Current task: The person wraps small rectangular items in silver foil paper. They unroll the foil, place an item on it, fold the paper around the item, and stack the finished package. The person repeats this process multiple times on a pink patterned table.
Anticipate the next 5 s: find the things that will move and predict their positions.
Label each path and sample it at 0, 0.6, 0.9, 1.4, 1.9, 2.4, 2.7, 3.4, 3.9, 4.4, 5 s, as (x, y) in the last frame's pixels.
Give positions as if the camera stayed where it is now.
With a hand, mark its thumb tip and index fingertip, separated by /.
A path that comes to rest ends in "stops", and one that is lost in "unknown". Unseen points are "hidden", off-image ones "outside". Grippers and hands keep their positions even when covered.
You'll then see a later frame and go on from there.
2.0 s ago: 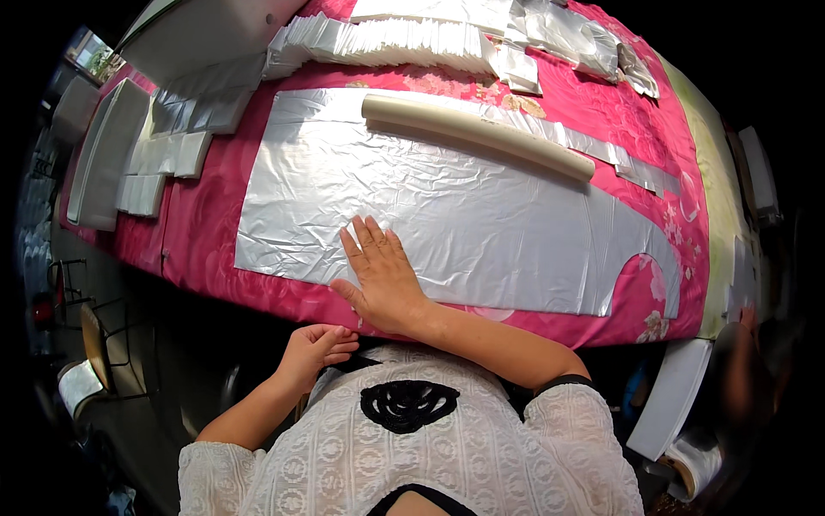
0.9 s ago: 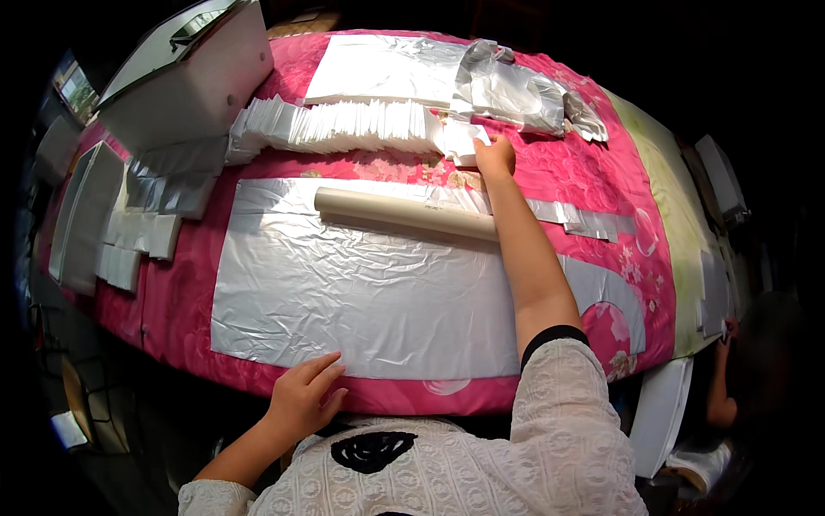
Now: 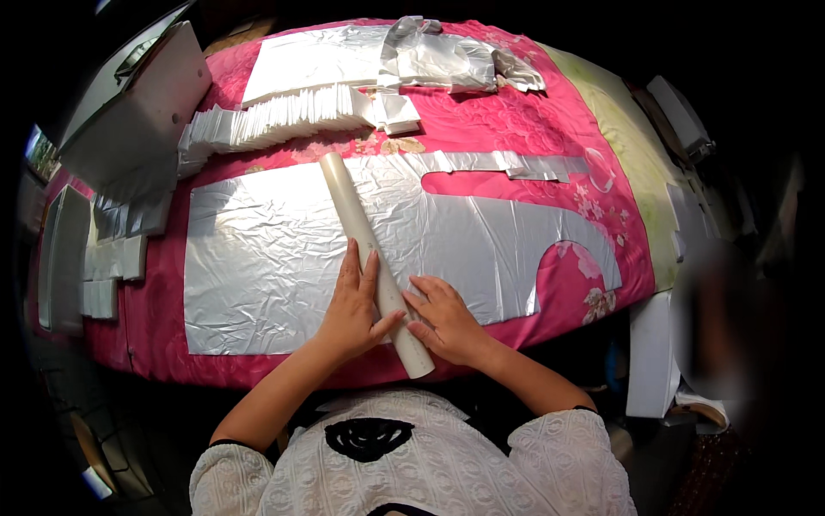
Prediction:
cream plastic pipe: (374, 264) (415, 265) (421, 265) (410, 268) (415, 273) (421, 272) (419, 272) (418, 271) (418, 271) (418, 271) (367, 277)
thin silvery foil sheet: (361, 252) (418, 254) (425, 252) (341, 266) (320, 259) (316, 261) (314, 260) (316, 259) (313, 253) (307, 251) (287, 260)
left hand: (397, 314)/(374, 253) (426, 322)/(417, 260) (431, 310)/(416, 257) (278, 282)/(281, 284) (210, 255)/(215, 239) (404, 301)/(400, 258) (405, 306)/(397, 261) (399, 307)/(395, 259) (399, 307)/(394, 264) (409, 296)/(399, 258) (301, 303)/(289, 257)
right hand: (413, 319)/(414, 283) (582, 236)/(584, 233) (516, 254)/(524, 251) (416, 364)/(441, 342) (424, 380)/(443, 374) (427, 382)/(448, 379) (424, 336)/(444, 340) (555, 133)/(542, 128) (301, 140)/(311, 109) (230, 352)/(203, 292) (341, 357)/(324, 319)

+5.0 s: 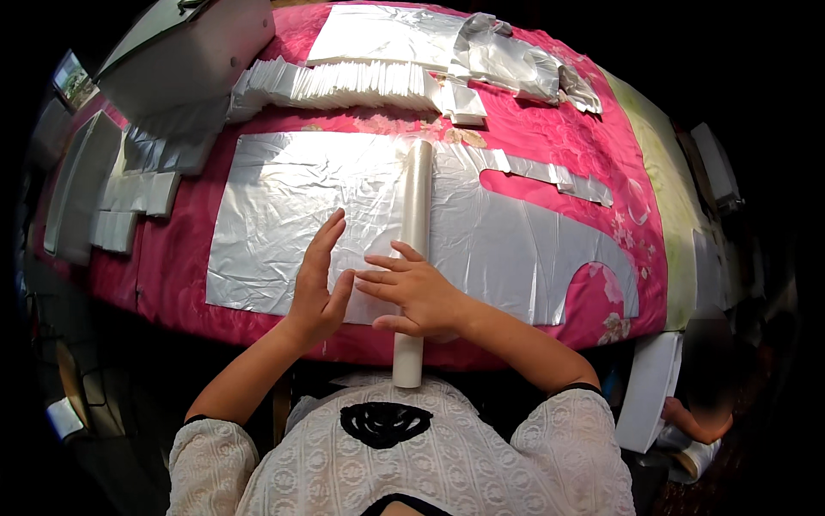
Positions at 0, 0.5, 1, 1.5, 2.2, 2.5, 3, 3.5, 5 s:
cream plastic pipe: (414, 258) (278, 245) (257, 225) (352, 192) (375, 216) (358, 280) (351, 305) (348, 332) (443, 253)
thin silvery foil sheet: (329, 226) (268, 229) (255, 207) (355, 177) (381, 202) (369, 264) (365, 284) (455, 219) (420, 228)
left hand: (345, 272)/(342, 222) (258, 346)/(239, 312) (266, 364)/(265, 318) (337, 334)/(341, 311) (349, 308)/(342, 291) (325, 353)/(342, 352) (311, 385)/(337, 376) (284, 416)/(306, 404) (418, 385)/(429, 322)
right hand: (373, 333)/(361, 292) (256, 278)/(246, 248) (235, 222)/(277, 190) (318, 186)/(335, 167) (343, 212)/(364, 197) (402, 173)/(412, 166) (418, 197)/(419, 208) (512, 159)/(511, 165) (455, 269)/(449, 236)

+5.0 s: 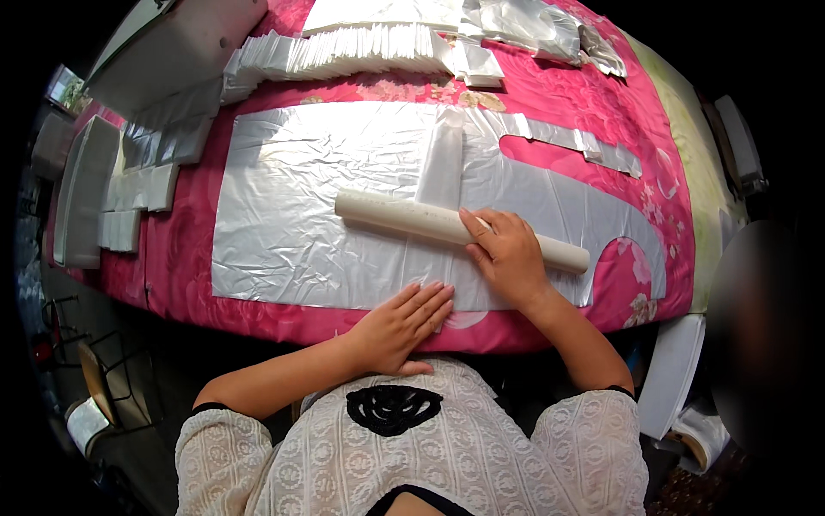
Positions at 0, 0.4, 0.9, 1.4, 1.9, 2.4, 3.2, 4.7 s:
cream plastic pipe: (462, 228) (484, 229) (461, 136) (459, 143) stops
thin silvery foil sheet: (436, 200) (436, 238) (431, 233) (432, 252) (434, 246) (436, 210) (440, 213) (427, 214)
left hand: (435, 370)/(448, 303) (440, 352)/(452, 286) (422, 350)/(447, 318) (403, 355)/(427, 337) (411, 288)/(424, 250) (438, 293)/(432, 232) (417, 272)/(421, 262) (410, 223)/(398, 175)
right hand: (475, 245)/(467, 209) (501, 244)/(493, 210) (461, 151)/(451, 123) (454, 291)/(429, 268) (455, 270)/(447, 257) (449, 239)/(455, 238) (464, 243)/(447, 223) (449, 214)/(458, 236)

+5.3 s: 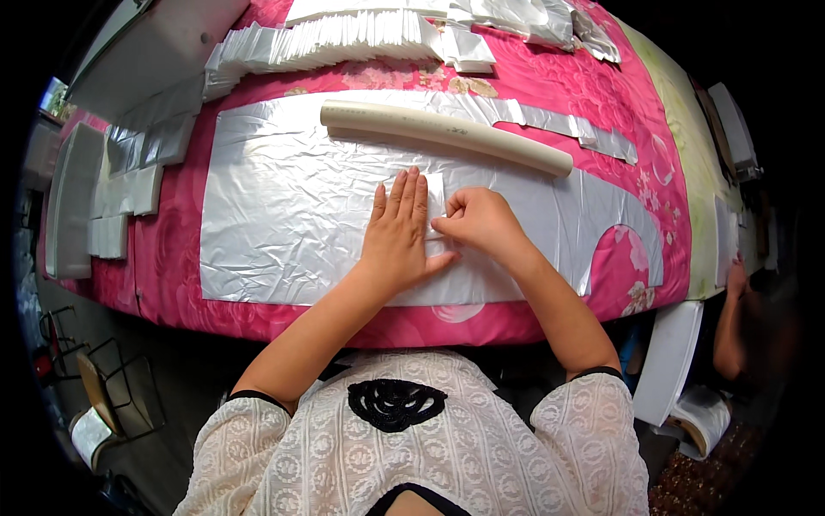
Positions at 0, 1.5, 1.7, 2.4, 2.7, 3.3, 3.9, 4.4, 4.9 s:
thin silvery foil sheet: (428, 204) (465, 49) (474, 58) hidden hidden hidden hidden hidden hidden
stack of folded foil packets: (469, 52) (469, 52) (469, 52) (458, 29) (383, 194) (390, 238) (397, 226) (397, 221) (176, 211)
left hand: (455, 253)/(417, 178) (330, 323)/(325, 300) (334, 322)/(333, 297) (336, 314)/(331, 283) (392, 247)/(348, 177) (421, 254)/(381, 210) (416, 259)/(364, 188) (390, 238)/(377, 216) (186, 218)/(189, 213)
right hand: (439, 219)/(453, 224) (468, 57)/(469, 55) (473, 55)/(490, 56) (460, 48)/(465, 47) (400, 206)/(406, 179) (416, 249)/(393, 200) (412, 245)/(412, 188) (408, 237)/(406, 201) (192, 195)/(203, 186)

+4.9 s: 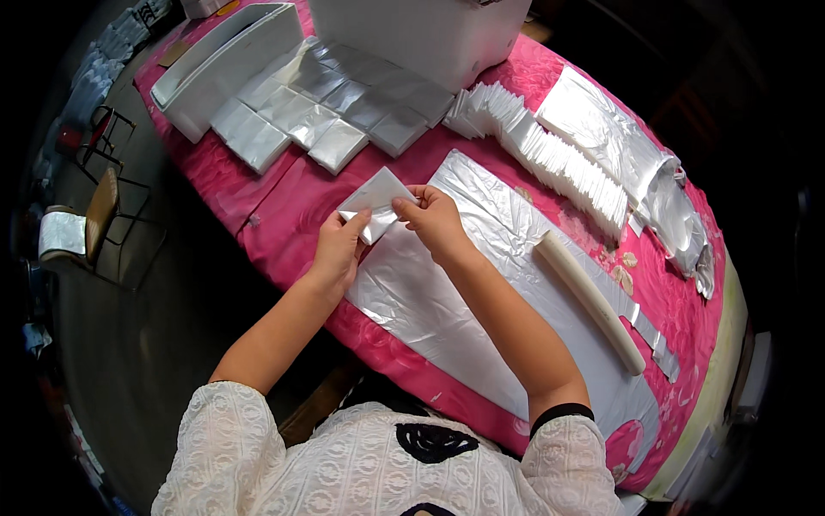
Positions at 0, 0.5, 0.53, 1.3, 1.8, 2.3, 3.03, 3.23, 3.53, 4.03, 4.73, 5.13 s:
stack of folded foil packets: (378, 205) (362, 171) (362, 171) (365, 163) stops
left hand: (366, 209)/(366, 204) (336, 174)/(351, 175) (336, 173)/(352, 174) (323, 178)/(336, 181) (409, 281)/(402, 241) (435, 299)/(431, 256) (439, 307)/(438, 266) unknown
right hand: (392, 200)/(398, 194) (372, 167)/(391, 165) (371, 170)/(386, 168) (403, 188)/(412, 179) (616, 208)/(626, 216) (596, 201)/(601, 207) (602, 200)/(611, 213) (598, 195)/(613, 212) (597, 196)/(605, 208) (600, 199)/(610, 208) (625, 216)/(627, 217) (623, 218)/(620, 220)

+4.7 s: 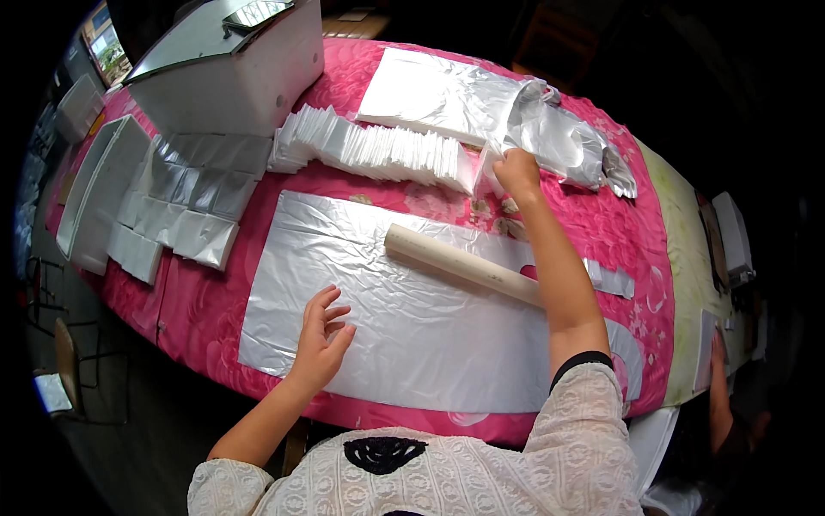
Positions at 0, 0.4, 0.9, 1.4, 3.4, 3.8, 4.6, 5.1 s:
stack of folded foil packets: (490, 170) (490, 174) (407, 265) (416, 336) (419, 351) (416, 349) (403, 345) (388, 338)
left hand: (350, 330)/(338, 292) (355, 334)/(346, 296) (418, 302)/(391, 258) (432, 359)/(405, 297) (418, 362)/(414, 328) (425, 359)/(415, 320) (391, 361)/(382, 324) (384, 357)/(375, 340)
right hand: (497, 165)/(502, 164) (496, 167)/(497, 170) (420, 285)/(423, 253) (412, 359)/(444, 291) (484, 168)/(493, 162) (426, 360)/(414, 330) (409, 357)/(419, 306) (416, 357)/(420, 317)

